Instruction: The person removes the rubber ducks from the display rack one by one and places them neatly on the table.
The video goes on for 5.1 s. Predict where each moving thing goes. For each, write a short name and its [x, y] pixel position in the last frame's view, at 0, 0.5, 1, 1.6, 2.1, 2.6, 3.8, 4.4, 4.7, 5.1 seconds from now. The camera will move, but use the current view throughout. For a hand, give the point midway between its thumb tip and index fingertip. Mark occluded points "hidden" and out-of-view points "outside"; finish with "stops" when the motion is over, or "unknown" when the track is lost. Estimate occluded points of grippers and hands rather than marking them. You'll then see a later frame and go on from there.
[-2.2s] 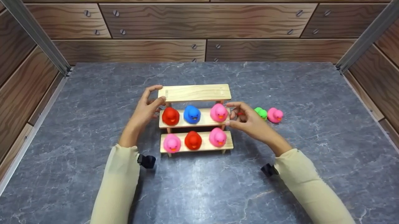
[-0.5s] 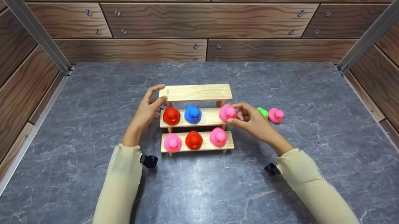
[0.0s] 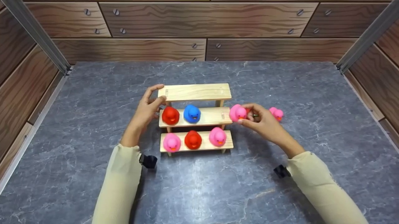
pink rubber duck: [238, 113] [246, 120] [248, 126] stops
right hand: [244, 118] [252, 125] [254, 131] [255, 133] [256, 133] [255, 133] [245, 124] [226, 117] [217, 114] [206, 117]

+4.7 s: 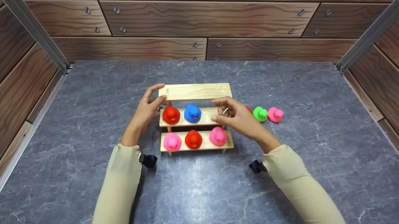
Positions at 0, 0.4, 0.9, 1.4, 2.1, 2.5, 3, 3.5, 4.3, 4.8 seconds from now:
blue rubber duck: [193, 113] [193, 113] [193, 113] [193, 114] [200, 115] [216, 118] [238, 118] [257, 119] [270, 125] [268, 127]
right hand: [217, 114] [206, 116] [201, 116] [199, 118] [207, 120] [222, 124] [244, 123] [262, 124] [276, 129] [274, 131]

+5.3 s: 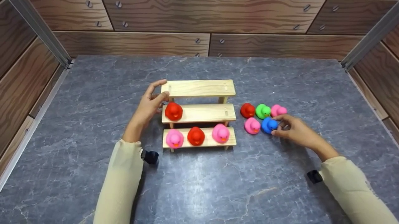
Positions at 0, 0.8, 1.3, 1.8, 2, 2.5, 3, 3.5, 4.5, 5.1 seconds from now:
right hand: [276, 129] [274, 130] [275, 129] [271, 128] [262, 128] [248, 124] [225, 118] [203, 114] [181, 115] [181, 117]

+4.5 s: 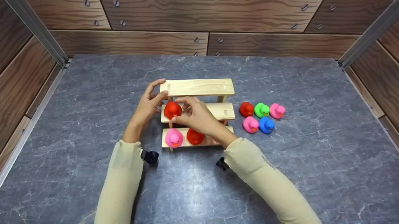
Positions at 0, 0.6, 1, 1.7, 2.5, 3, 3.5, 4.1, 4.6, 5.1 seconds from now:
red rubber duck: [173, 111] [173, 112] [179, 111] [197, 108] [234, 102] [260, 101] [278, 104] [284, 110] [287, 116] [289, 119]
right hand: [180, 114] [180, 116] [186, 115] [205, 113] [242, 108] [266, 107] [282, 110] [288, 115] [293, 121] [295, 125]

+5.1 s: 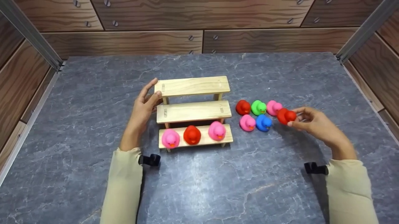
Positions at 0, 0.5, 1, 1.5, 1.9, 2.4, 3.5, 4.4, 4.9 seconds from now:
red rubber duck: [286, 116] [284, 121] [281, 123] stops
right hand: [293, 122] [290, 125] [287, 127] [286, 128] [289, 126] [285, 123] [255, 128] [229, 135] [224, 136]

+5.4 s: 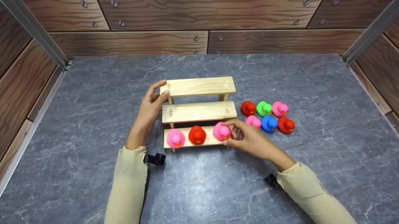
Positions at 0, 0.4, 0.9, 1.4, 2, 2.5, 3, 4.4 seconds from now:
pink rubber duck: [222, 131] [222, 131] [234, 131] [250, 134] [256, 141] [257, 143] [257, 143] [259, 137]
right hand: [228, 137] [229, 137] [240, 137] [256, 140] [262, 146] [263, 148] [263, 148] [229, 144]

